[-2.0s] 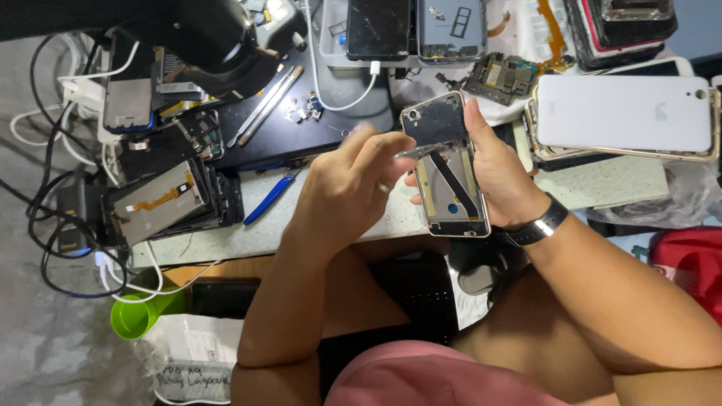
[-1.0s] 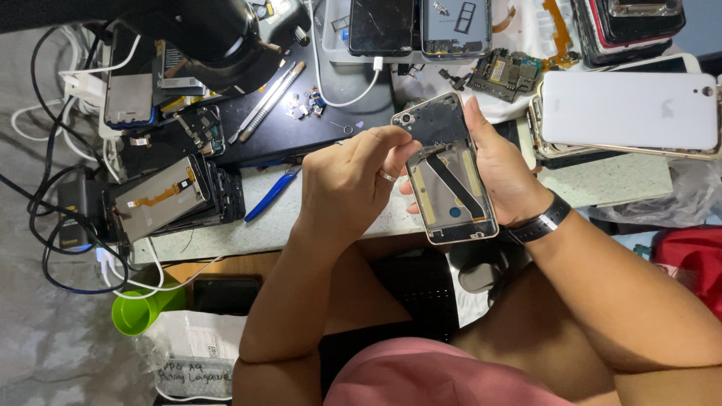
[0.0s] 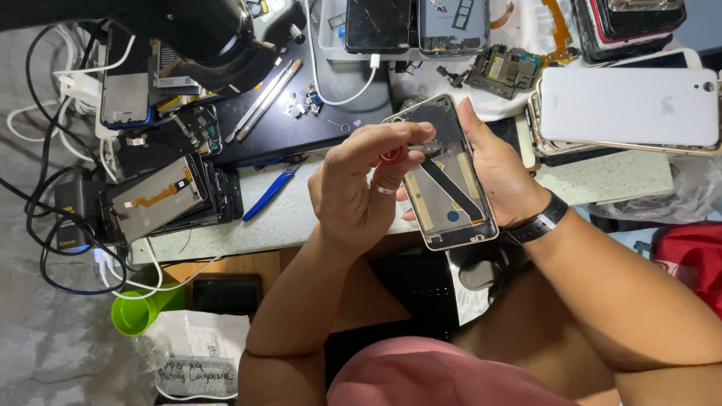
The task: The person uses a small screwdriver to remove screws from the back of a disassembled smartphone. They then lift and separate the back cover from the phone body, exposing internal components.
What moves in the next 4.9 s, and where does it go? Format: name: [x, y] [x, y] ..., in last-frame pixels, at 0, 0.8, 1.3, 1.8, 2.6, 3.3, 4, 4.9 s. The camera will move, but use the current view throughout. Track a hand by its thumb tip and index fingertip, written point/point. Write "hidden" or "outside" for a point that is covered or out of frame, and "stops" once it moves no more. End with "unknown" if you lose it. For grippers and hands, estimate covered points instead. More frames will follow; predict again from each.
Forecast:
small red-capped screwdriver: [402, 150] hidden hidden hidden hidden hidden [433, 124] [424, 121]
left hand: [412, 151]/[397, 129] [442, 155]/[431, 129] [428, 143]/[430, 121] [439, 139]/[441, 111] [442, 141]/[434, 109] [440, 135]/[424, 103] [447, 133]/[425, 95] [448, 132]/[409, 89]
right hand: [473, 97]/[401, 133] [461, 103]/[407, 134] [456, 108]/[404, 140] [447, 112]/[402, 136] [456, 110]/[411, 127] [461, 109]/[408, 135] [465, 98]/[411, 113] [471, 101]/[411, 119]

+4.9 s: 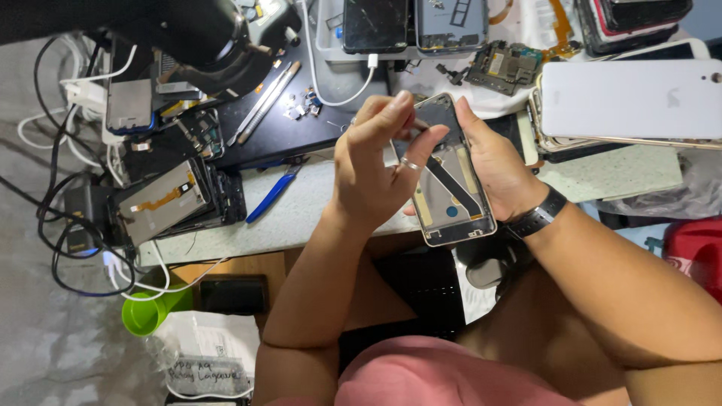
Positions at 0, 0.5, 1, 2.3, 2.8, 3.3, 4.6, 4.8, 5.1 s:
small red-capped screwdriver: [417, 122] [420, 125] [422, 133] [397, 126] [357, 119] [361, 118] [342, 154] [350, 154] [358, 155]
left hand: [444, 131]/[400, 90] [446, 135]/[408, 101] [446, 142]/[420, 100] [412, 135]/[355, 111] [372, 118]/[298, 97] [374, 118]/[309, 96] [357, 162]/[288, 153] [366, 161]/[308, 148] [372, 158]/[335, 145]
right hand: [467, 100]/[409, 119] [470, 97]/[409, 122] [465, 101]/[416, 121] [471, 96]/[408, 122] [464, 104]/[423, 99] [438, 128]/[431, 128] [428, 155]/[429, 80] [427, 160]/[431, 78] [427, 161]/[437, 72]

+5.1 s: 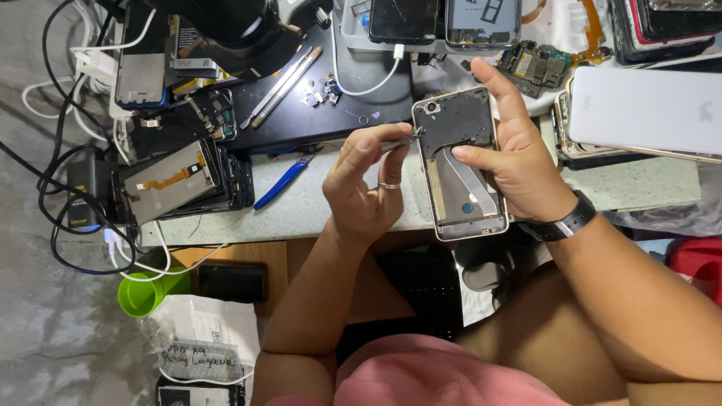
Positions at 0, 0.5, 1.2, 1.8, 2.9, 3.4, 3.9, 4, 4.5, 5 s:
small red-capped screwdriver: [391, 142] [402, 141] [414, 133] [401, 124] [413, 123] [416, 126] stops
left hand: [402, 147]/[372, 129] [409, 144]/[392, 123] [412, 138]/[406, 120] [424, 124]/[376, 103] [430, 128]/[387, 106] [437, 130]/[401, 106] [438, 137]/[407, 119] [432, 144]/[399, 121] [433, 140]/[404, 109] [428, 137]/[398, 114]
right hand: [455, 156]/[475, 63] [456, 156]/[474, 64] [457, 155]/[477, 66] [460, 154]/[493, 62] [468, 149]/[494, 65] [466, 151]/[489, 69] stops

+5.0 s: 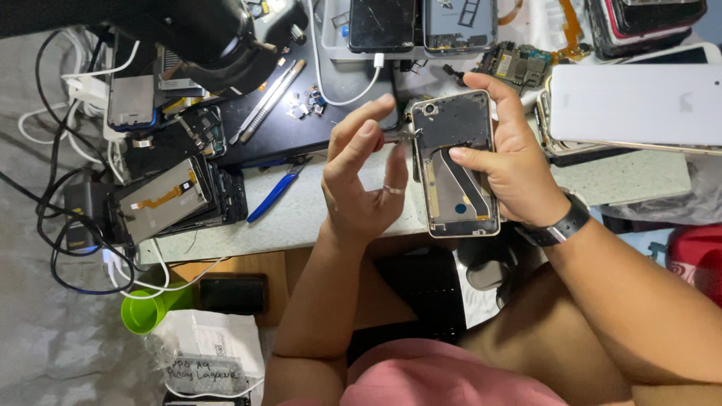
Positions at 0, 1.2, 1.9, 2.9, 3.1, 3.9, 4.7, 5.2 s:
opened smartphone with exposed flex cable: [456, 164] [456, 165] [452, 169] [455, 176] [451, 180] [449, 182] [446, 186] [447, 188]
small red-capped screwdriver: [394, 136] [382, 132] [377, 130] [345, 145] [351, 148] [367, 150] [364, 158] [372, 160]
left hand: [406, 144]/[370, 125] [400, 136]/[347, 105] [383, 131]/[317, 109] [360, 153]/[284, 139] [369, 155]/[292, 148] [384, 151]/[323, 147] [381, 160]/[322, 162] [391, 160]/[332, 166]
right hand: [451, 155]/[469, 77] [452, 155]/[467, 75] [445, 145]/[442, 133] [454, 145]/[467, 75] [451, 151]/[452, 91] [446, 153]/[447, 97] [442, 157]/[441, 103] [442, 160]/[438, 105]

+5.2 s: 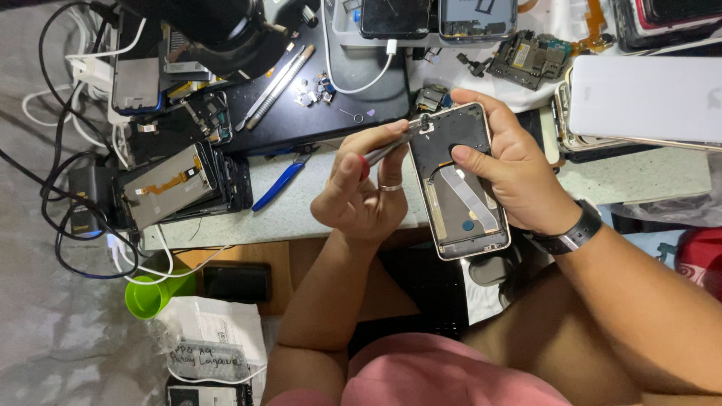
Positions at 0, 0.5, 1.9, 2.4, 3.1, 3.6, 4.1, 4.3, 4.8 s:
opened smartphone with exposed flex cable: [459, 182] [459, 182] [475, 186] [475, 193] [468, 202] [461, 203] [461, 186] [457, 144] [449, 124]
small red-capped screwdriver: [386, 150] [398, 152] [394, 134] [403, 145] [422, 153] [431, 153] [390, 132] [360, 134] [372, 140]
left hand: [404, 151]/[346, 155] [414, 149]/[371, 148] [399, 139]/[351, 123] [414, 143]/[367, 124] [429, 157]/[391, 132] [442, 153]/[416, 131] [401, 140]/[338, 113] [372, 140]/[306, 119] [382, 146]/[322, 126]
right hand: [455, 153]/[453, 95] [455, 154]/[453, 96] [467, 158]/[466, 110] [466, 164]/[460, 119] [454, 171]/[447, 129] [445, 180]/[442, 132] [454, 155]/[449, 110] [476, 106]/[466, 61] [474, 96]/[475, 39]

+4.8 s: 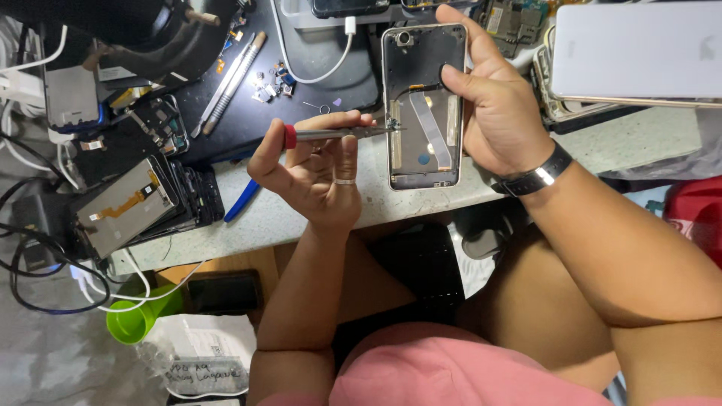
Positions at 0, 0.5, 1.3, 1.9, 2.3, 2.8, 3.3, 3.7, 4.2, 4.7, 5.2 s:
opened smartphone with exposed flex cable: [424, 107] [427, 98] [447, 161] [491, 218] [467, 197] [380, 158] [377, 159] [383, 162] stops
small red-capped screwdriver: [344, 133] [352, 137] [291, 158] [298, 175] [268, 183] stops
silver metal tweezers: [223, 85] [223, 85] [223, 85] [223, 85] [223, 85] [223, 85] [223, 85] [223, 85] [227, 69] [211, 62] [305, 200]
left hand: [353, 139]/[282, 125] [355, 137]/[290, 117] [302, 165]/[273, 172] [289, 190]/[286, 185] [267, 187]/[260, 186] [225, 186]/[219, 184] [221, 165]/[211, 163] [210, 87]/[208, 85] [205, 86]/[204, 95] [192, 95]/[186, 93] [335, 175]/[327, 170]
right hand: [446, 73]/[441, 11] [452, 62]/[450, 6] [466, 122]/[460, 79] [510, 177]/[511, 147] [505, 162]/[515, 143] [416, 141]/[430, 101] [412, 188]/[403, 124] [422, 195]/[415, 136] [418, 197]/[411, 142] [420, 200]/[415, 139] [414, 202]/[402, 119]

